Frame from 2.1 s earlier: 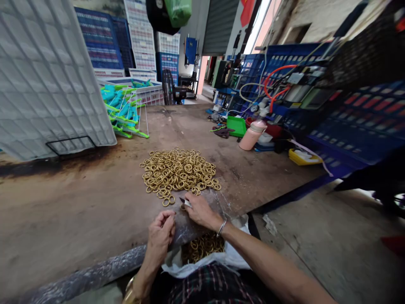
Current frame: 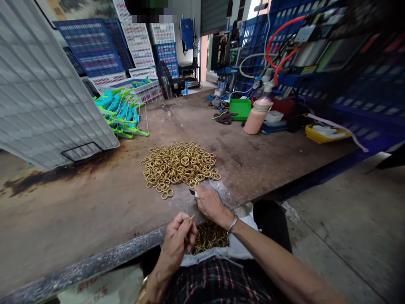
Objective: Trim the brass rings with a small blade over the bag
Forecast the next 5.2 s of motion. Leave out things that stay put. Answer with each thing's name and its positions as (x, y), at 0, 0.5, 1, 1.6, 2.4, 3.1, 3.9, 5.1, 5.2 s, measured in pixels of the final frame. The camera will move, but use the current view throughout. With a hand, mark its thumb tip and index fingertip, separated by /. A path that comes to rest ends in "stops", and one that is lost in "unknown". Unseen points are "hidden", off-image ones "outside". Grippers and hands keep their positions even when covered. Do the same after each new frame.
small blade with white handle: (194, 193) (194, 184) (197, 194) (196, 197) (191, 211) (196, 191) (193, 187) (191, 208) (189, 211)
handful of brass rings: (187, 241) (177, 227) (177, 224) hidden hidden (182, 232) (175, 222) hidden hidden
brass ring: hidden (192, 189) (189, 205) (186, 209) (184, 212) (188, 214) hidden hidden hidden
brass ring: hidden hidden hidden hidden hidden hidden (189, 190) (183, 212) (183, 214)
left hand: (189, 215)/(192, 227) (179, 210)/(180, 214) (181, 210)/(181, 206) (188, 210)/(188, 210) (184, 208)/(184, 213) (186, 215)/(187, 223) (180, 205)/(178, 205) (182, 211)/(183, 217) (182, 210)/(183, 217)
right hand: (199, 197)/(194, 193) (196, 186)/(195, 184) (190, 199)/(188, 200) (186, 200)/(190, 206) (194, 212)/(188, 212) (199, 194)/(196, 191) (194, 189)/(192, 186) (191, 211)/(187, 213) (193, 214)/(188, 214)

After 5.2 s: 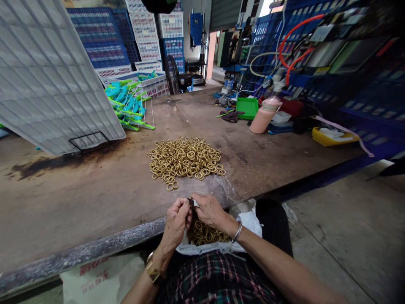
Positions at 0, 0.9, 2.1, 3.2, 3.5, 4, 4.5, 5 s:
small blade with white handle: (194, 203) (199, 177) (202, 186) (205, 187) (204, 192) (202, 205) (200, 207) (200, 208)
brass ring: hidden hidden (197, 185) (195, 188) (194, 195) (195, 203) (197, 208) (196, 209)
left hand: (189, 201)/(189, 208) (200, 222)/(200, 225) (200, 194)/(192, 188) (193, 191)/(194, 191) (195, 196)/(196, 200) (196, 204)/(196, 209) (196, 205)/(195, 213) (197, 211)/(195, 219)
right hand: (198, 206)/(193, 206) (201, 177)/(200, 175) (203, 189)/(199, 184) (200, 185)/(197, 187) (197, 192)/(198, 197) (203, 207)/(198, 208) (203, 211)/(197, 209) (204, 212)/(198, 208)

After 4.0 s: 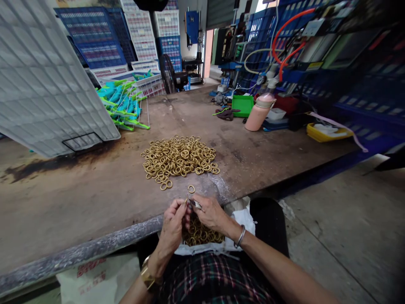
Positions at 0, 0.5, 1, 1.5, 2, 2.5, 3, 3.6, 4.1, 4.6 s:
small blade with white handle: (196, 203) (193, 206) (194, 207) (191, 186) (190, 194) (194, 191) (192, 193) (188, 203) (188, 197) (194, 182)
brass ring: (187, 202) (188, 207) (188, 208) (180, 207) (177, 212) hidden hidden hidden hidden hidden
brass ring: (191, 188) (191, 188) (191, 188) (187, 193) (184, 198) (183, 196) (182, 198) (181, 200) (182, 202) (177, 202)
left hand: (187, 203)/(188, 208) (188, 204)/(187, 212) (188, 210)/(187, 218) (179, 204)/(179, 205) (181, 197)/(181, 200) (183, 199)/(185, 201) (182, 199)/(185, 206) (181, 199)/(183, 204) (183, 201)/(183, 207) (178, 201)/(180, 207)
right hand: (196, 206)/(191, 207) (196, 210)/(190, 207) (197, 211)/(191, 207) (192, 188)/(194, 184) (191, 196)/(186, 194) (187, 192)/(189, 204) (184, 197)/(183, 200) (191, 206)/(187, 205) (193, 198)/(190, 197) (195, 185)/(190, 178)

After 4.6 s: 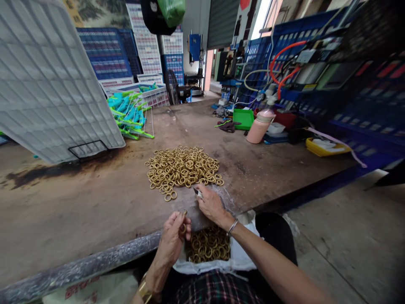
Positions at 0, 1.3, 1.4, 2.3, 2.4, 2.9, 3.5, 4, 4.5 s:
small blade with white handle: (199, 193) (196, 181) (197, 185) (193, 201) (193, 201) (193, 199) (188, 212) (189, 194) (181, 182)
handful of brass rings: (183, 228) (178, 219) (177, 219) hidden hidden hidden hidden hidden (168, 228)
right hand: (200, 196)/(195, 189) (196, 183)/(192, 183) (195, 184)/(193, 189) (185, 204)/(189, 211) (185, 204)/(188, 211) (184, 204)/(187, 212) (192, 214)/(187, 214) (195, 198)/(191, 197) (185, 183)/(183, 182)

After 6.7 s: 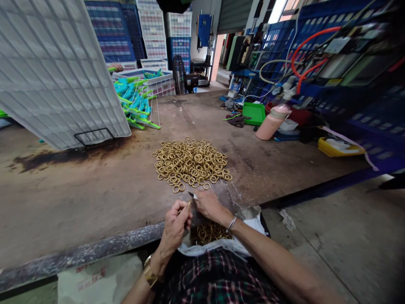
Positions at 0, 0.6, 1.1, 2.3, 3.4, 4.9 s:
small blade with white handle: (194, 196) (191, 181) (199, 180) (199, 192) (194, 200) (208, 196)
brass ring: hidden hidden (195, 183) (191, 198) (190, 201) hidden
handful of brass rings: hidden (177, 219) (178, 214) hidden hidden (193, 216)
left hand: (191, 205)/(189, 211) (182, 203)/(180, 205) (183, 201)/(183, 199) (192, 198)/(191, 204) (190, 198)/(189, 206) (196, 198)/(196, 201)
right hand: (198, 200)/(195, 199) (193, 183)/(192, 177) (196, 181)/(192, 178) (191, 194)/(193, 199) (199, 203)/(194, 200) (202, 195)/(202, 198)

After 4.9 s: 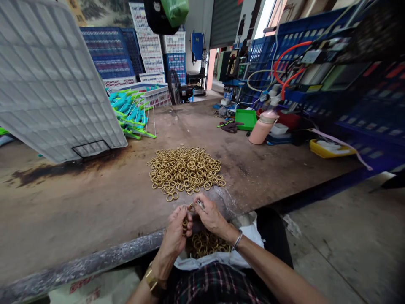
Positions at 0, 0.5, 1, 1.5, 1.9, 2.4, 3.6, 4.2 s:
small blade with white handle: (200, 203) (201, 203) (201, 216) (198, 217) (201, 192) (195, 192) (211, 217) (205, 222)
brass ring: (192, 207) (193, 210) (196, 215) (195, 218) hidden hidden hidden hidden
handful of brass rings: (185, 225) hidden hidden hidden (201, 263) hidden hidden hidden
left hand: (188, 206)/(188, 209) (193, 210)/(193, 216) (195, 214)/(196, 222) (196, 218)/(196, 227) (210, 243)/(208, 250) (199, 238)/(194, 235) (201, 224)/(200, 230) (201, 223)/(201, 229)
right hand: (194, 203)/(194, 206) (195, 205)/(196, 209) (201, 218)/(198, 219) (202, 219)/(198, 215) (203, 195)/(201, 192) (201, 193)/(199, 191) (203, 220)/(206, 226) (204, 224)/(201, 229)

